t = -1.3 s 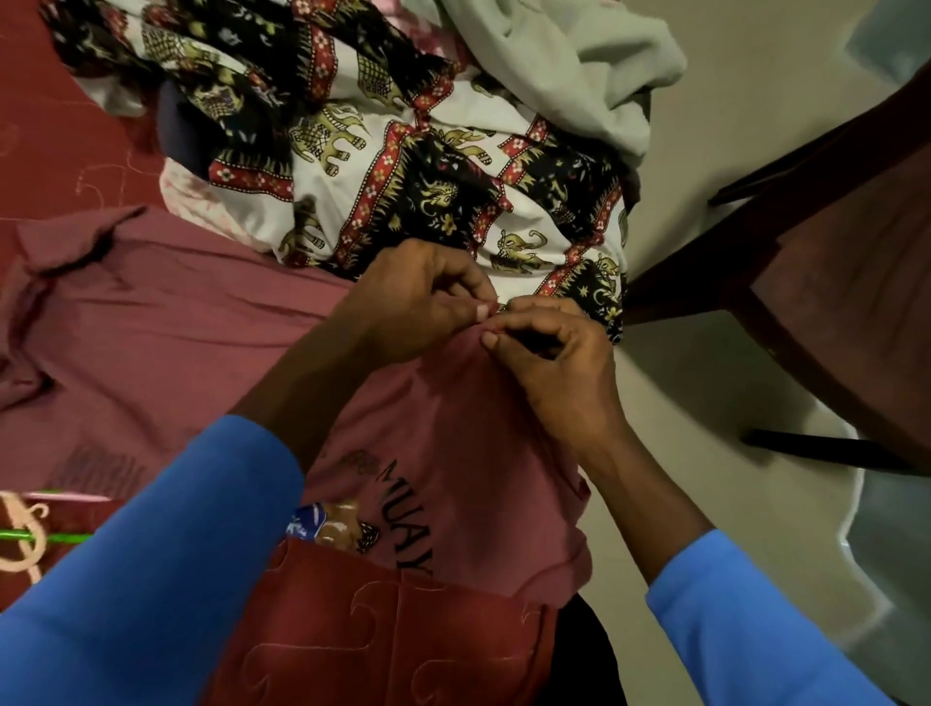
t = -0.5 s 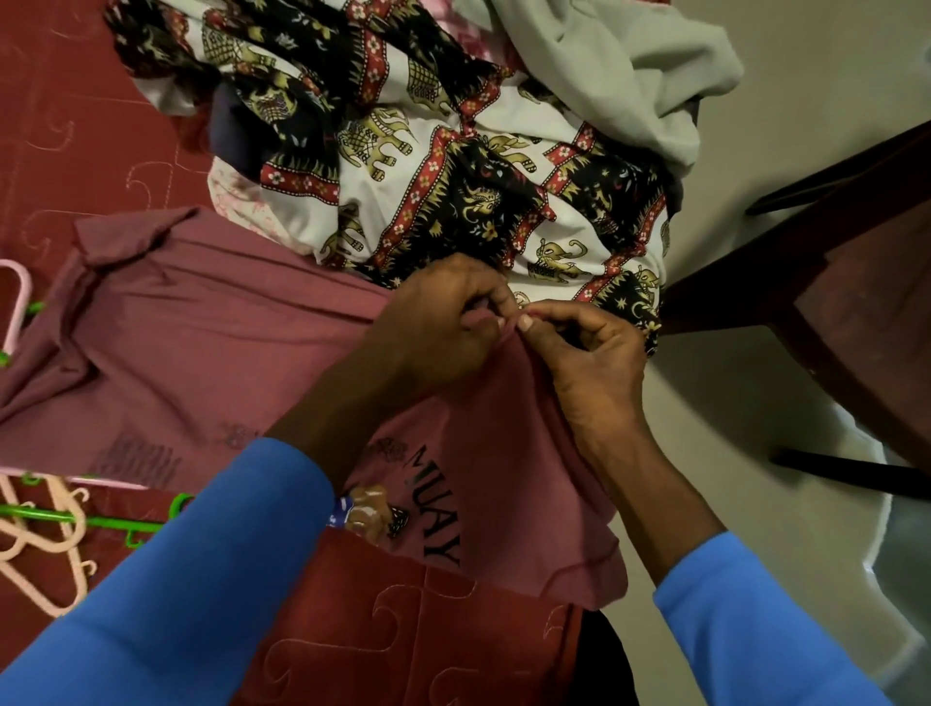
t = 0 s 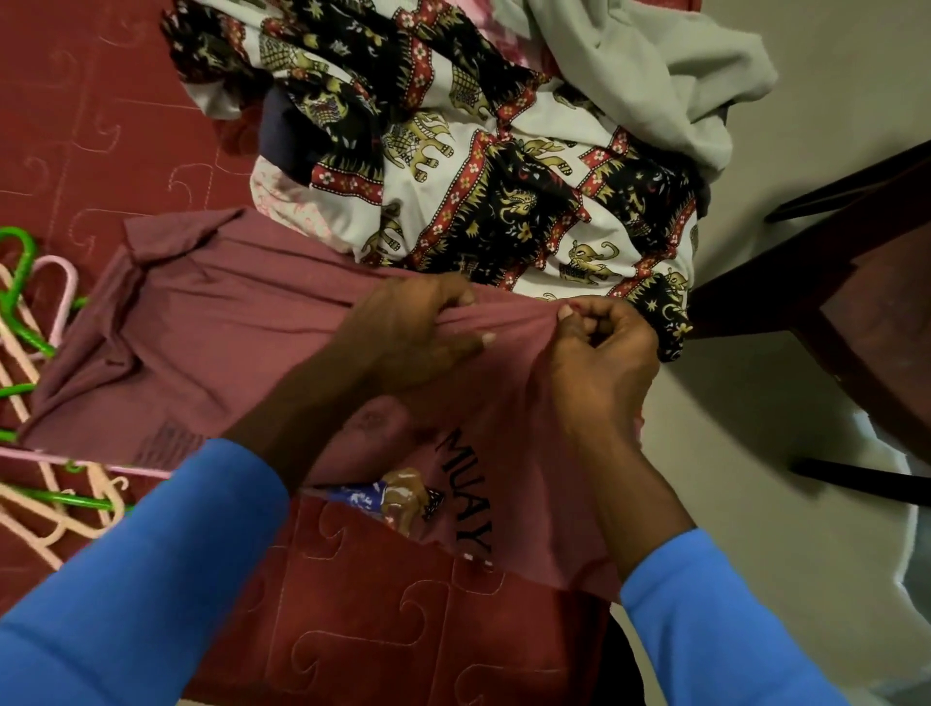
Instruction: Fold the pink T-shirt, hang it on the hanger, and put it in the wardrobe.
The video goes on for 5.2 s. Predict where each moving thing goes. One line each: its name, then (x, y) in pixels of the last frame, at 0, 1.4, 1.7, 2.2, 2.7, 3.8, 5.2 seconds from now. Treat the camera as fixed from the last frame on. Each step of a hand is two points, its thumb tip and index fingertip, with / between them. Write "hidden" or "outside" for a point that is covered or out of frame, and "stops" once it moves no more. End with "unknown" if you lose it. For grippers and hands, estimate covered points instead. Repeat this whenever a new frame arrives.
pink Muay Thai T-shirt: (371, 422) (288, 360) (289, 349) (308, 367) (347, 373) (31, 504) (259, 695)
left hand: (495, 337)/(461, 327) (107, 229)/(105, 218) (117, 185)/(116, 163) (172, 181)/(169, 176) (168, 180)/(168, 189) unknown
right hand: (574, 309)/(570, 306) (301, 334)/(291, 272) (305, 330)/(298, 273) (305, 324)/(308, 277) (529, 307)/(559, 275) (587, 430)/(586, 398) (590, 501)/(577, 524)

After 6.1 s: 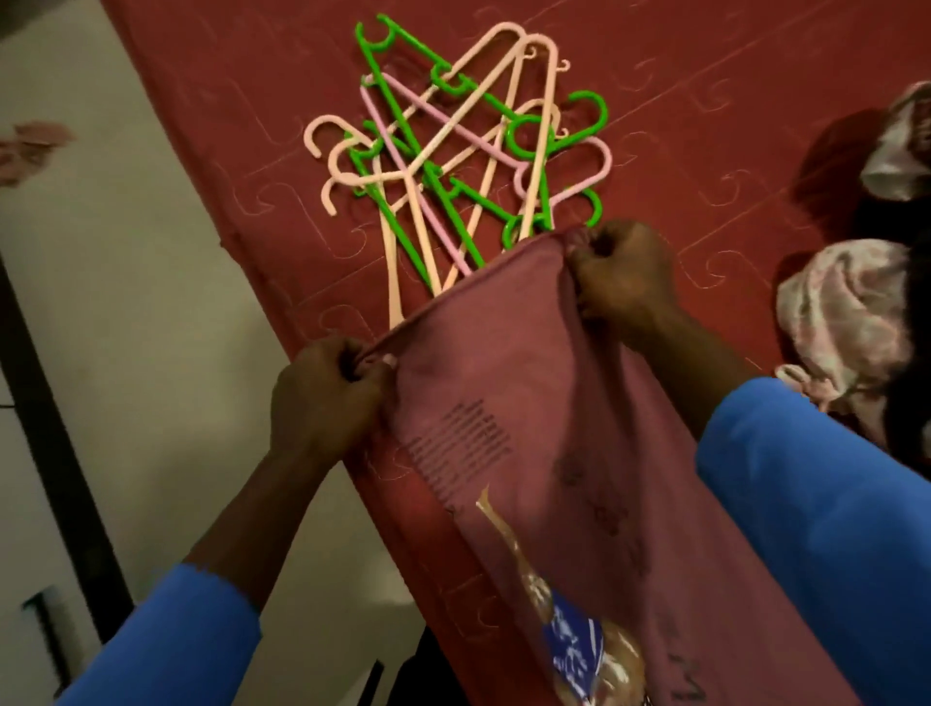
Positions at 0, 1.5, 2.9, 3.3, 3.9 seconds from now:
pink Muay Thai T-shirt: (596, 495) (641, 610) (647, 638) (642, 620) (584, 482)
left hand: (387, 354)/(374, 363) outside outside outside/(550, 692) (379, 331)/(327, 332)
right hand: (570, 234)/(576, 261) outside outside outside (607, 390)/(630, 338)

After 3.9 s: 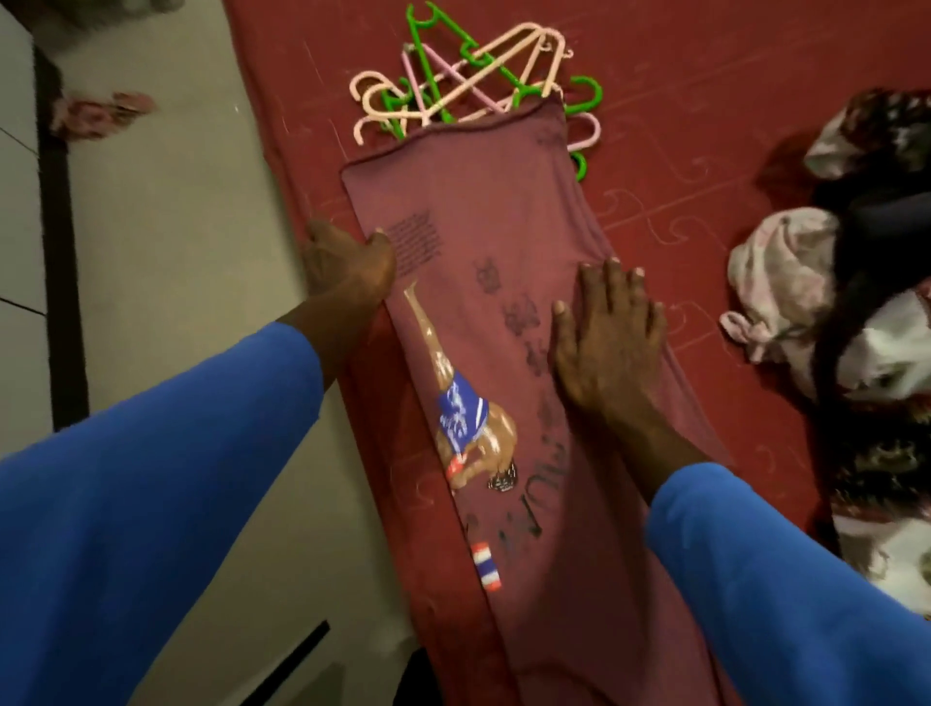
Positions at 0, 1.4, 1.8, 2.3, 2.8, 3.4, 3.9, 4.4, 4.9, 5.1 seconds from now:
pink Muay Thai T-shirt: (538, 400) (591, 529) (611, 562) (659, 642) (647, 650) (630, 602) (587, 530) stops
peach plastic hanger: (473, 87) (473, 87) (473, 87) (473, 87) (473, 87) (473, 87) (473, 87) (481, 113) (594, 269) (546, 364)
left hand: (378, 225)/(335, 227) (432, 439)/(465, 466) (507, 582)/(517, 594) outside outside (479, 440)/(456, 442) (460, 315)/(448, 307) (465, 230)/(447, 252) (420, 375)/(440, 369) (389, 412)/(407, 406)
right hand: (566, 308)/(595, 272) (711, 413)/(716, 424) (778, 555)/(790, 536) outside/(831, 692) (855, 692)/(834, 639) (710, 370)/(703, 390) (590, 399)/(624, 349) (593, 400)/(631, 350) (709, 411)/(741, 391) (746, 426)/(737, 413)

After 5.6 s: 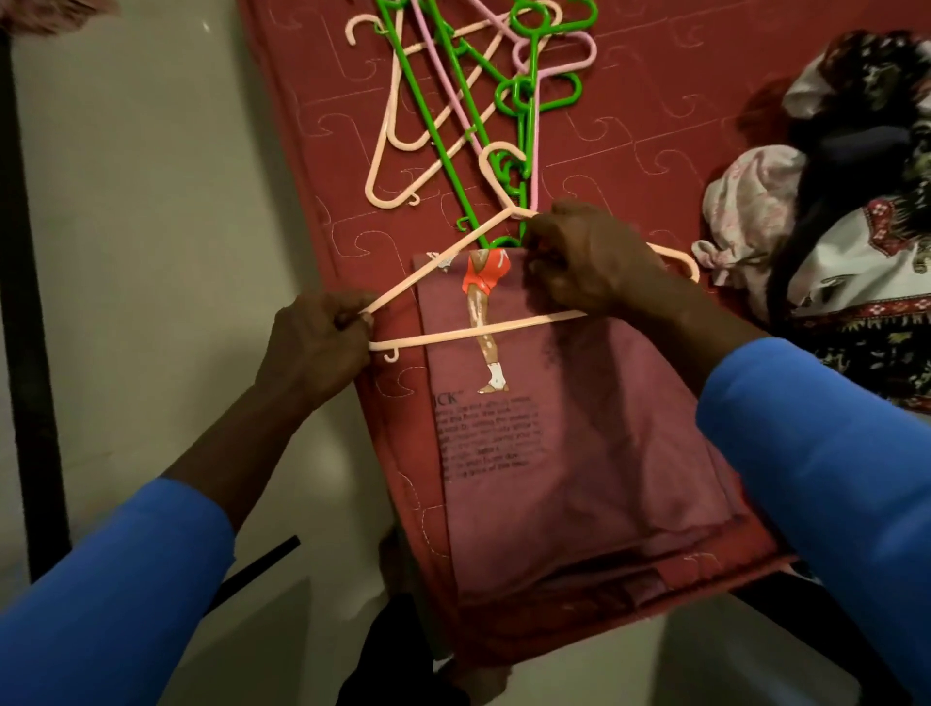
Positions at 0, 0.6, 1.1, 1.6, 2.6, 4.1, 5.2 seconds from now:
pink Muay Thai T-shirt: (567, 422) (574, 476) (579, 504) (563, 503) hidden hidden hidden
peach plastic hanger: (516, 262) (556, 365) (570, 390) (594, 367) hidden hidden hidden
left hand: (361, 314)/(389, 298) (379, 394)/(402, 381) (393, 394)/(400, 386) (459, 368)/(471, 359) unknown
right hand: (540, 264)/(531, 243) (597, 548)/(583, 494) (580, 625)/(562, 575) (652, 436)/(683, 425) unknown

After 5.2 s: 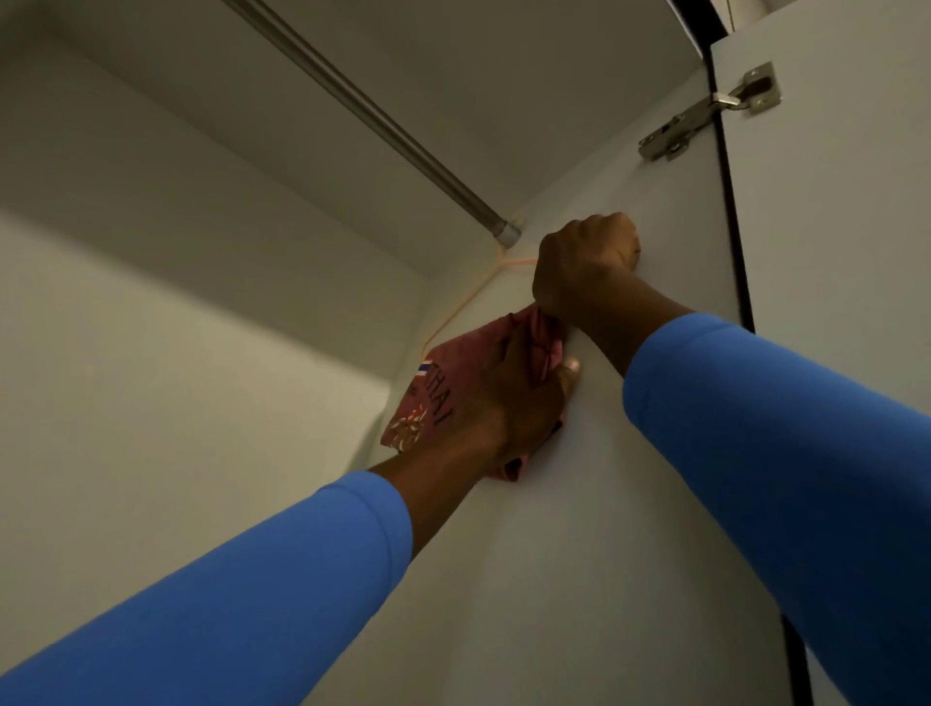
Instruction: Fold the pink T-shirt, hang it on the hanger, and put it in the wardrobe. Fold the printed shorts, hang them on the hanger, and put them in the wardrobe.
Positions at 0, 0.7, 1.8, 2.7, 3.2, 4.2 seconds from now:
pink Muay Thai T-shirt: (465, 386) (434, 351) hidden hidden hidden hidden
peach plastic hanger: (492, 288) (435, 245) hidden hidden hidden hidden
left hand: (579, 354)/(542, 337) (457, 395)/(462, 372) unknown
right hand: (563, 268)/(581, 281) (561, 352)/(624, 306) unknown

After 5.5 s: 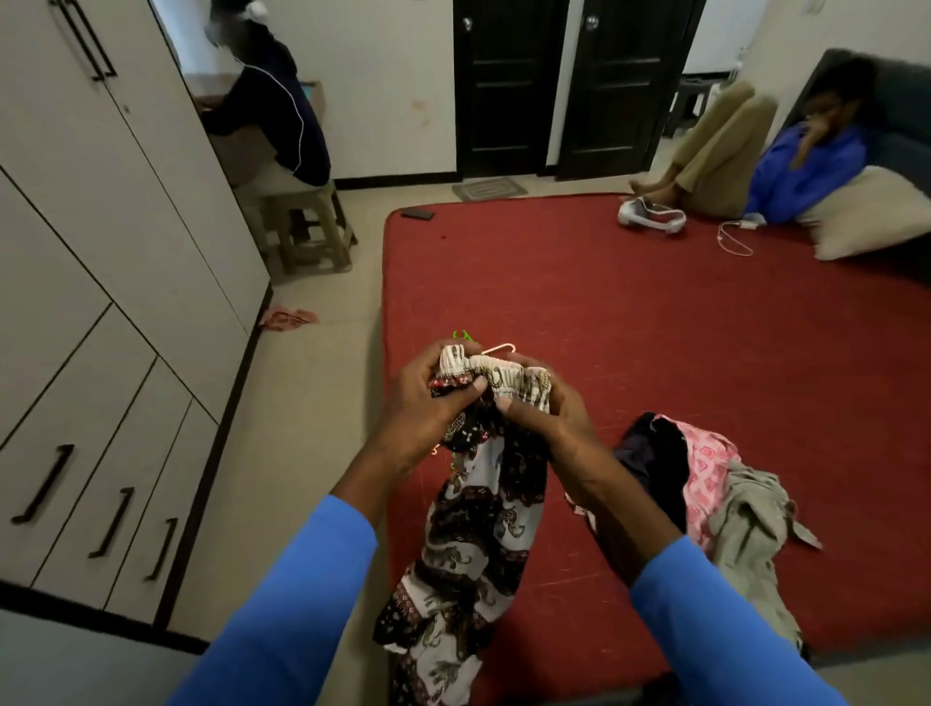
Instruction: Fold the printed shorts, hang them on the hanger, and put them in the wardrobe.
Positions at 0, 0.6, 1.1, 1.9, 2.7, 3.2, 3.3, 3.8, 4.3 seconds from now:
elephant-print shorts: (473, 524) (513, 491) (492, 481) (509, 539) (511, 563) (488, 565) (484, 570) (450, 534) (446, 561)
left hand: (482, 385)/(478, 354) (492, 368)/(484, 366) (487, 339)/(499, 314) (518, 416)/(512, 395) (531, 455)/(528, 432) (474, 469)/(488, 434) (477, 484)/(487, 415) (470, 403)/(458, 397) (486, 398)/(479, 375)
right hand: (498, 408)/(501, 371) (539, 347)/(538, 332) (494, 408)/(489, 367) (520, 444)/(510, 416) (527, 467)/(520, 435) (536, 466)/(506, 449) (533, 457)/(498, 449) (535, 396)/(521, 382) (487, 405)/(464, 380)

